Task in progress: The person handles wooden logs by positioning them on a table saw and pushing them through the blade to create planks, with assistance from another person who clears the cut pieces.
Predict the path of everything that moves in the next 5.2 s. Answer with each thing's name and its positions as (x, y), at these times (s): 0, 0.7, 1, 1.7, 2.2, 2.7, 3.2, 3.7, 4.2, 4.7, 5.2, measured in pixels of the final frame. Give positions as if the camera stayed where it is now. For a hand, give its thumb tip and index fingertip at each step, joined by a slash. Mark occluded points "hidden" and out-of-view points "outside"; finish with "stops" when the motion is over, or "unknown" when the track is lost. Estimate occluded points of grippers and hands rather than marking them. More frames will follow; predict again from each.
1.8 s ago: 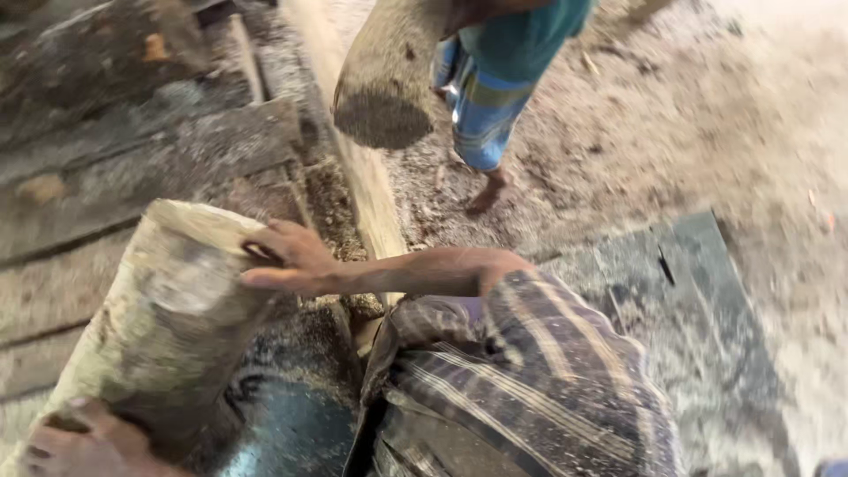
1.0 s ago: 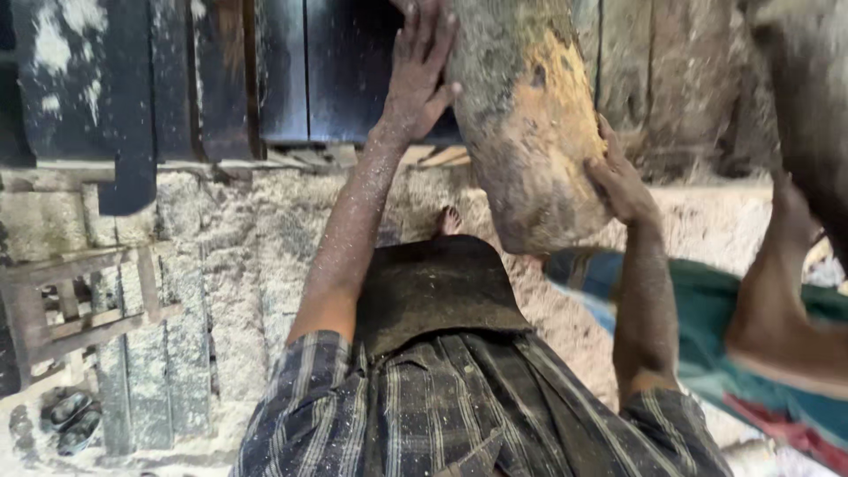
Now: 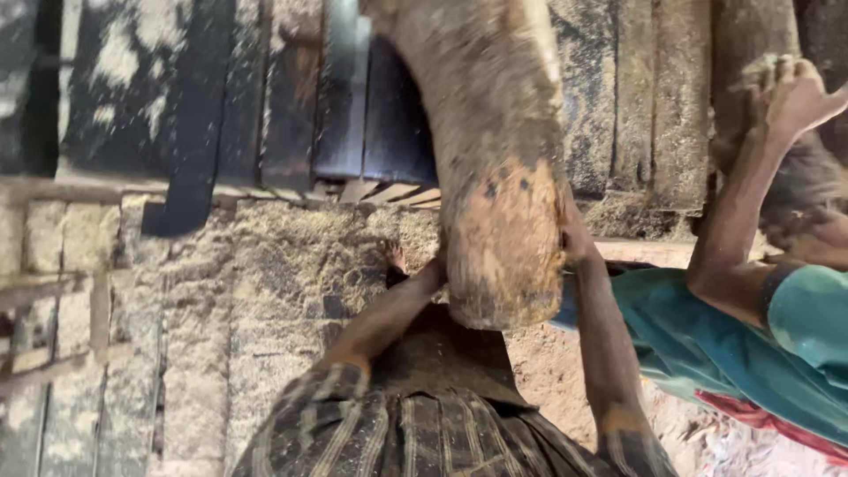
thick log with orange debarked patch: (488, 146) (456, 237) (461, 225) (448, 191) (438, 167) (431, 125) (416, 78) (430, 82) (501, 222) (472, 281) (460, 257)
left hand: (460, 199)/(500, 204) (374, 328)/(402, 329) (374, 322)/(403, 319) (374, 295)/(403, 294) (368, 262)/(397, 264) (362, 199)/(389, 200) (358, 66)/(384, 72) (385, 103)/(396, 98) (447, 318)/(438, 268) (423, 319)/(468, 316) (413, 294)/(458, 293)
right hand: (552, 236)/(545, 190) (505, 309)/(479, 283) (506, 294)/(472, 293) (479, 319)/(478, 275) (473, 288)/(473, 245) (466, 222)/(478, 182) (464, 105)/(462, 84) (501, 140)/(464, 114) (551, 309)/(525, 292) (499, 418)/(547, 349) (498, 389)/(518, 333)

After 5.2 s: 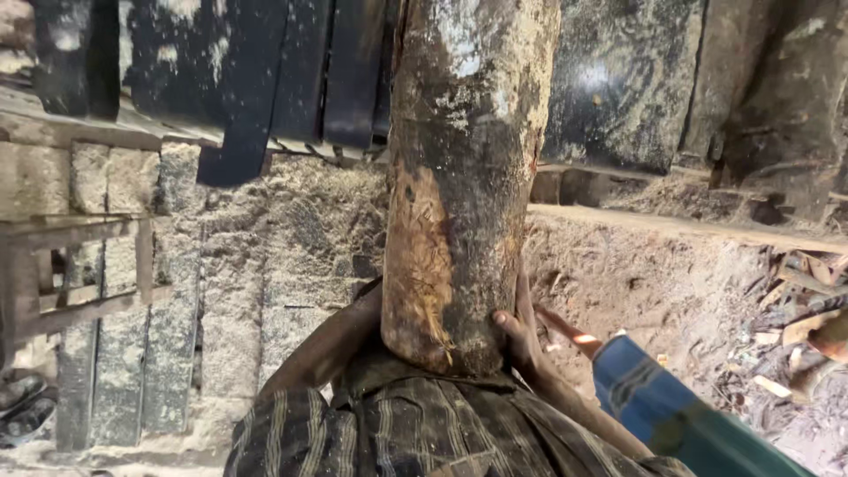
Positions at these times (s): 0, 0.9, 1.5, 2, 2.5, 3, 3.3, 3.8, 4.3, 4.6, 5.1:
thick log with orange debarked patch: (464, 179) (502, 83) outside outside outside outside outside outside outside hidden hidden
straight dark brown wooden guide plank: (355, 73) (355, 73) (355, 73) (355, 73) (355, 73) (355, 73) (355, 73) (355, 73) (355, 73) outside hidden
left hand: (411, 217)/(458, 222) (410, 224)/(413, 219) (449, 163)/(425, 137) (458, 57)/(434, 64) (424, 53)/(414, 39) (415, 8)/outside outside outside (349, 102)/(338, 107) (361, 84)/(346, 92) (366, 231)/(335, 228)
right hand: (496, 309)/(518, 261) (520, 262)/(546, 200) (529, 157)/(554, 107) (536, 47)/(557, 13) (534, 81)/(558, 46) (542, 30)/(557, 5) outside outside outside outside (347, 212)/(371, 137)

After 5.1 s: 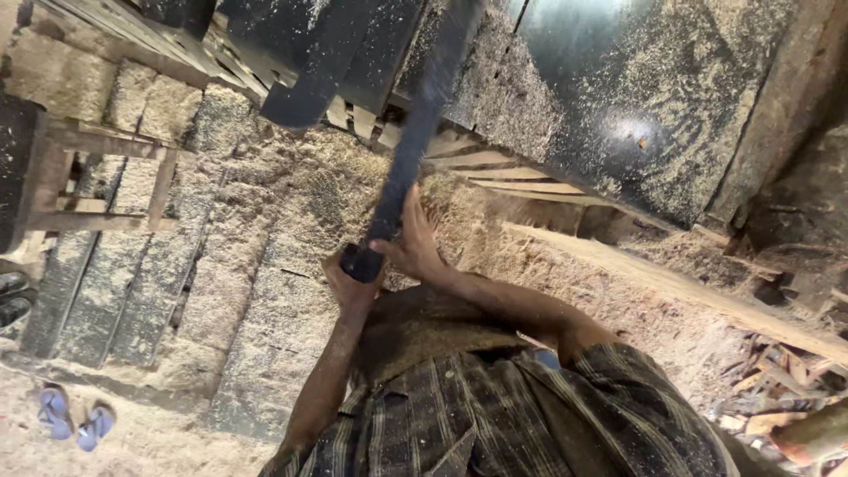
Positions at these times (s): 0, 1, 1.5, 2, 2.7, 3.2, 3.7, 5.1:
dark bark log with white spot: (811, 179) (647, 153) (536, 200) (483, 229) (510, 152) (530, 95) (528, 79) (549, 48)
narrow black hooked guide strip: (417, 133) (453, 4) stops
left hand: (384, 259)/(355, 249) (658, 164)/(619, 113) (488, 244)/(483, 203) (415, 337)/(403, 277) (469, 263)/(440, 191) (500, 186)/(462, 116) (509, 140)/(479, 82) (492, 92)/(491, 71)
right hand: (373, 241)/(416, 177) (737, 142)/(730, 135) (577, 238)/(614, 224) (492, 325)/(538, 280) (506, 263)/(558, 217) (530, 182)/(580, 146) (537, 135)/(588, 102) (578, 126)/(597, 112)

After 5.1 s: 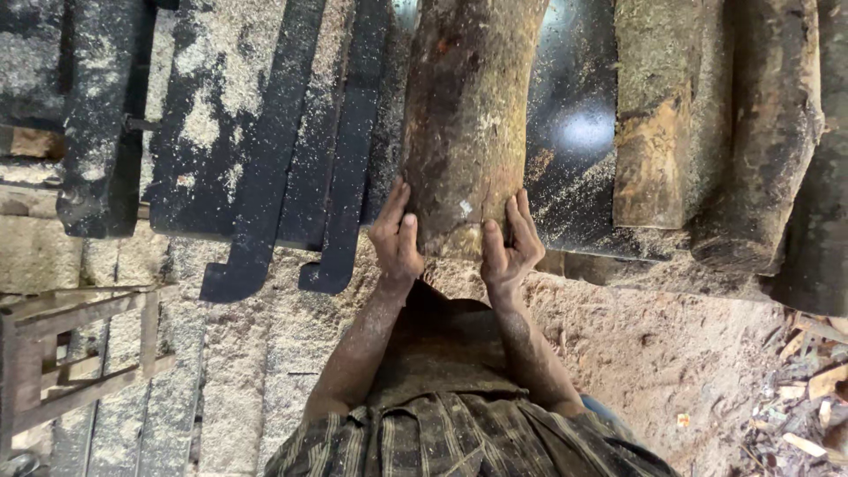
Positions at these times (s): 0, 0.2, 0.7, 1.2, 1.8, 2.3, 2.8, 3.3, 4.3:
dark bark log with white spot: (466, 126) (466, 119) (465, 105) (463, 81) (461, 44) (478, 71) (493, 94) (505, 115) (422, 232)
left hand: (407, 214)/(406, 186) (407, 198)/(408, 170) (403, 157)/(408, 133) (400, 96)/(409, 76) (399, 111)/(402, 80) (395, 299)/(398, 275) (392, 331)/(396, 320) (409, 190)/(435, 212) (353, 350)/(373, 345)
right hand: (499, 222)/(518, 196) (496, 204)/(515, 179) (498, 162)/(517, 140) (493, 100)/(514, 83) (510, 26)/(519, 9) (437, 113)/(448, 88) (358, 157)/(345, 139) (577, 63)/(580, 57) (424, 302)/(463, 245)

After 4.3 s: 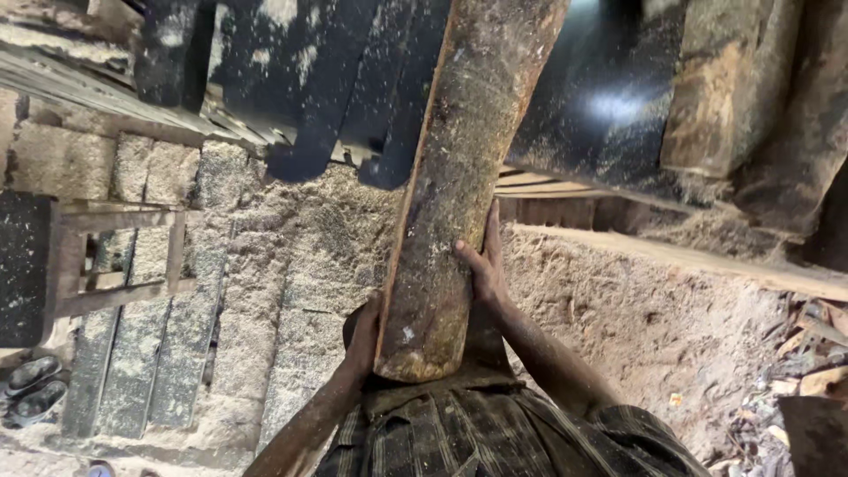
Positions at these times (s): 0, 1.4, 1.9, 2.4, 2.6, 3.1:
dark bark log with white spot: (457, 186) (497, 40) (494, 8) (480, 8) (494, 11) outside
left hand: (376, 295)/(392, 296) (472, 139)/(436, 56) (463, 72)/(431, 2) (421, 76)/(418, 58) (402, 78)/(417, 69) (396, 72)/(416, 57)
right hand: (457, 248)/(496, 202) (495, 101)/(529, 80) (490, 79)/(525, 51) (492, 103)/(508, 89) (517, 116)/(514, 101) (534, 110)/(542, 84)

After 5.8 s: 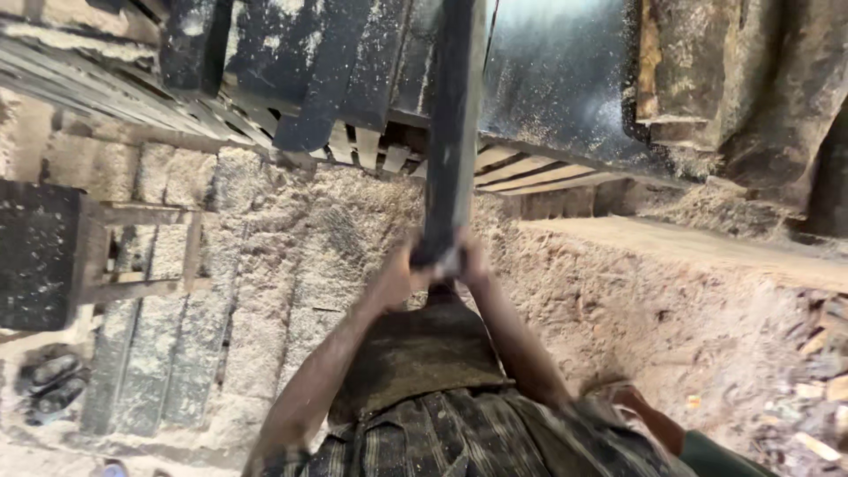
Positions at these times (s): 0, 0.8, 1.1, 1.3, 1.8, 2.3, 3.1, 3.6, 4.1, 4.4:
straight dark brown wooden guide plank: (454, 133) (415, 48) (408, 75) stops
slim mossy log with slanted orange cut: hidden hidden hidden hidden (543, 86) (488, 204) (496, 135) (517, 53) outside outside
left hand: (438, 269)/(429, 241) (433, 165)/(431, 162) (467, 211)/(466, 202) (449, 200)/(449, 201) (442, 216)/(445, 212) (445, 351)/(444, 288) (450, 289)/(437, 234) (471, 185)/(467, 131) (487, 87)/(494, 25) (479, 85)/(480, 55)
right hand: (453, 234)/(438, 212) (403, 103)/(416, 54) (486, 99)/(487, 91) (598, 34)/(638, 19) (546, 137)/(582, 97) (501, 312)/(517, 284) (508, 248)/(520, 228) (531, 138)/(543, 117) (547, 38)/(561, 17) (528, 85)/(555, 51)

